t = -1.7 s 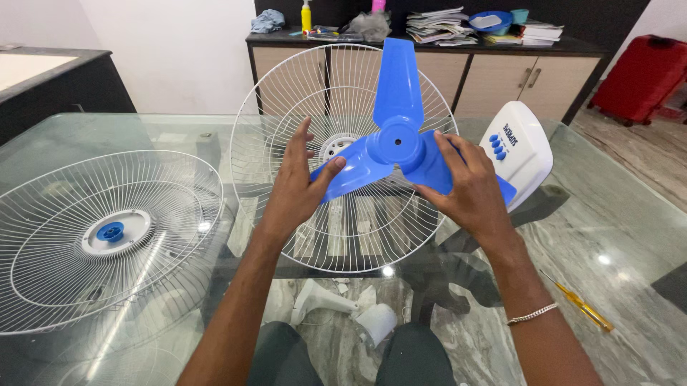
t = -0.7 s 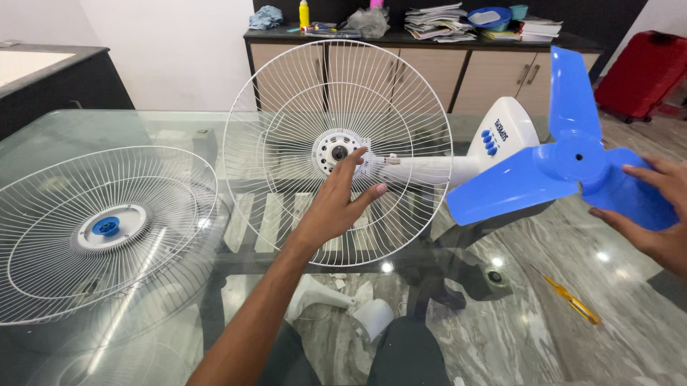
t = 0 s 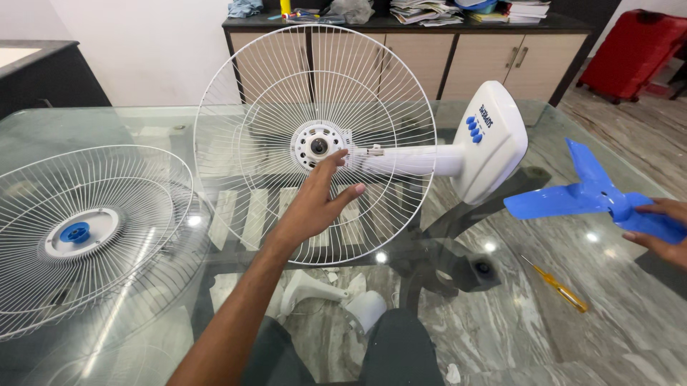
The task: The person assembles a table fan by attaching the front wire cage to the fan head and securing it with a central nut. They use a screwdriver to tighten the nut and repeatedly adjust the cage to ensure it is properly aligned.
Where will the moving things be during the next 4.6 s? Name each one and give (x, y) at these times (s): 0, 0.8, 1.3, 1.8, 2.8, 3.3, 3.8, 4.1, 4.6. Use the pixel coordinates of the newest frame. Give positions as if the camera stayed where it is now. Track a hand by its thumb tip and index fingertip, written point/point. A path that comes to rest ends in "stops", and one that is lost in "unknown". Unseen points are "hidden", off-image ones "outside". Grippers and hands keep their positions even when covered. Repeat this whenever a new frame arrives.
blue three-blade fan propeller: (610, 204) (575, 206) (560, 205) (557, 200) stops
left hand: (362, 188)/(344, 154) (376, 195)/(360, 158) (455, 213)/(443, 166) (419, 205)/(439, 167) (380, 202)/(362, 162) (269, 192)/(252, 164) (235, 189)/(216, 160) (216, 188)/(189, 160) (200, 190)/(179, 164)
right hand: (622, 233)/(634, 206) (583, 237)/(599, 204) (550, 229)/(555, 200) (526, 230)/(528, 204) (554, 182)/(572, 162) (425, 169)/(439, 136) (413, 183)/(445, 151) (411, 187)/(444, 154) (398, 204)/(435, 155)

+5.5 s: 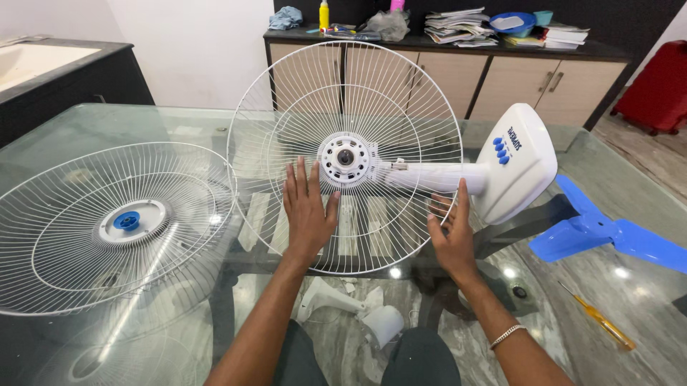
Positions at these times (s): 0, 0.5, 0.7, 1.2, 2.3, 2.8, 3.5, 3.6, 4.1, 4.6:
white table fan with rear wire cage: (396, 172) (398, 176) (399, 179) (401, 179) stops
white plastic ring nut: (345, 158) (345, 158) (345, 158) (345, 158) (345, 158) (351, 169) stops
left hand: (336, 194)/(314, 162) (333, 198)/(312, 169) (332, 195)/(311, 173) (330, 193)/(310, 172) (361, 183)/(345, 155) (360, 187)/(342, 157) (359, 185)/(339, 160) (360, 185)/(339, 159) (355, 188)/(344, 155) (352, 186)/(340, 160)
right hand: (431, 219)/(465, 181) (440, 226)/(465, 184) (442, 227)/(466, 185) (456, 204)/(474, 181) (362, 213)/(379, 169) (355, 212)/(380, 161) (355, 213)/(377, 171) stops

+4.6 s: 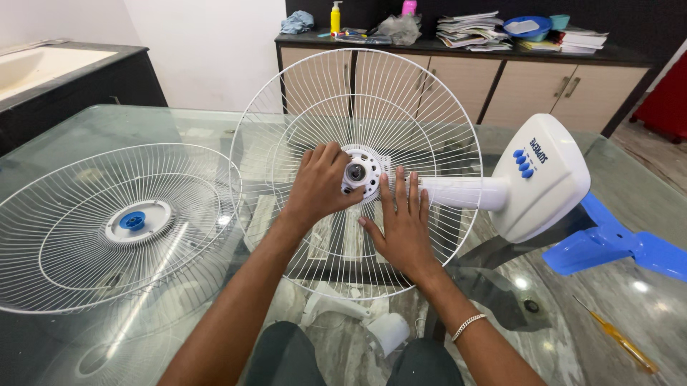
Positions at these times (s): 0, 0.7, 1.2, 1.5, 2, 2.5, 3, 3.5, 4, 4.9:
left hand: (359, 189)/(346, 162) (369, 183)/(342, 166) (370, 187)/(344, 153) (371, 186)/(331, 169) (376, 185)/(333, 173) (376, 183)/(340, 170) (362, 185)/(345, 156) stops
right hand: (362, 219)/(384, 177) (361, 217)/(385, 174) (360, 219)/(384, 177) (359, 218)/(383, 175) (361, 218)/(383, 175) (371, 204)/(382, 173) (370, 183)/(368, 148) (371, 186)/(358, 149) (370, 172)/(359, 146) (371, 169)/(359, 148)

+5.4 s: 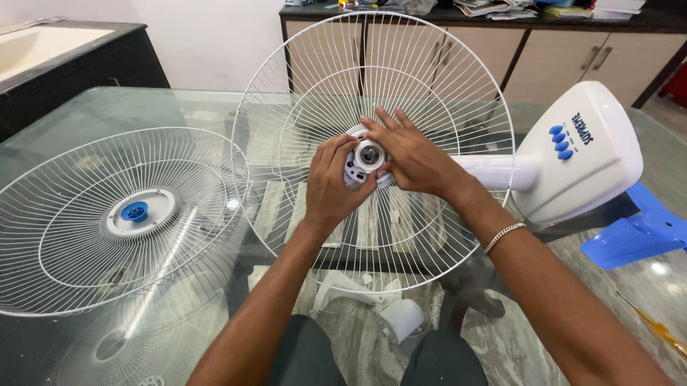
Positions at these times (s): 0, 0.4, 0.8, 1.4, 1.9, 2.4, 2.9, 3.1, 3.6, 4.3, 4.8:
left hand: (373, 172)/(357, 143) (371, 169)/(353, 141) (372, 170)/(353, 141) (374, 169)/(352, 139) (382, 168)/(341, 150) (386, 165)/(342, 155) (386, 157)/(344, 159) (388, 155)/(346, 161) (386, 164)/(352, 137) (380, 167)/(345, 144) (384, 168)/(344, 147)
right hand: (389, 160)/(364, 131) (382, 153)/(366, 126) (383, 155)/(367, 129) (387, 159)/(368, 129) (461, 126)/(499, 76) (484, 117)/(482, 104) (482, 118)/(481, 109) (483, 118)/(481, 110) (482, 120)/(482, 111) (487, 125)/(470, 127) (488, 131)/(474, 135)

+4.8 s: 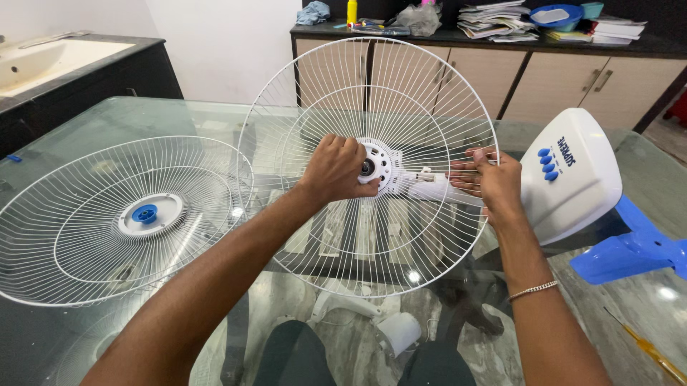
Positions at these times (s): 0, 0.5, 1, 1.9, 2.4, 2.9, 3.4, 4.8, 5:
left hand: (381, 183)/(345, 162) (381, 167)/(346, 166) (378, 179)/(345, 162) (321, 167)/(327, 140) (288, 150)/(237, 128) (267, 151)/(237, 130) (269, 151)/(241, 128) (347, 174)/(354, 152) (346, 178)/(352, 154)
right hand: (480, 151)/(467, 154) (480, 154)/(467, 157) (430, 159)/(452, 121) (339, 182)/(378, 151) (335, 182)/(375, 155) (348, 183)/(384, 159) (351, 187)/(380, 160) (351, 191)/(377, 164) (352, 194)/(376, 164)

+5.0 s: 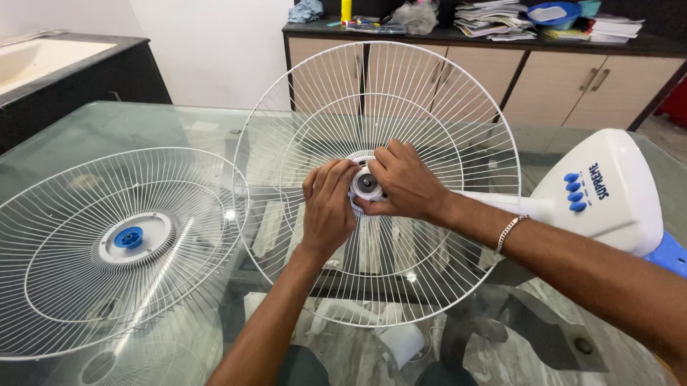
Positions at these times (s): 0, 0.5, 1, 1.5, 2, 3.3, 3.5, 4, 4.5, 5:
left hand: (349, 193)/(355, 167) (347, 196)/(353, 168) (347, 195)/(352, 167) (359, 206)/(353, 165) (385, 194)/(351, 165) (381, 196)/(343, 182) (381, 195)/(343, 181) (382, 196)/(344, 179) (389, 196)/(370, 159) (397, 188)/(370, 168)
right hand: (355, 209)/(380, 176) (358, 212)/(379, 174) (358, 210)/(378, 172) (365, 205)/(390, 171) (392, 197)/(396, 175) (487, 135)/(473, 142) stops

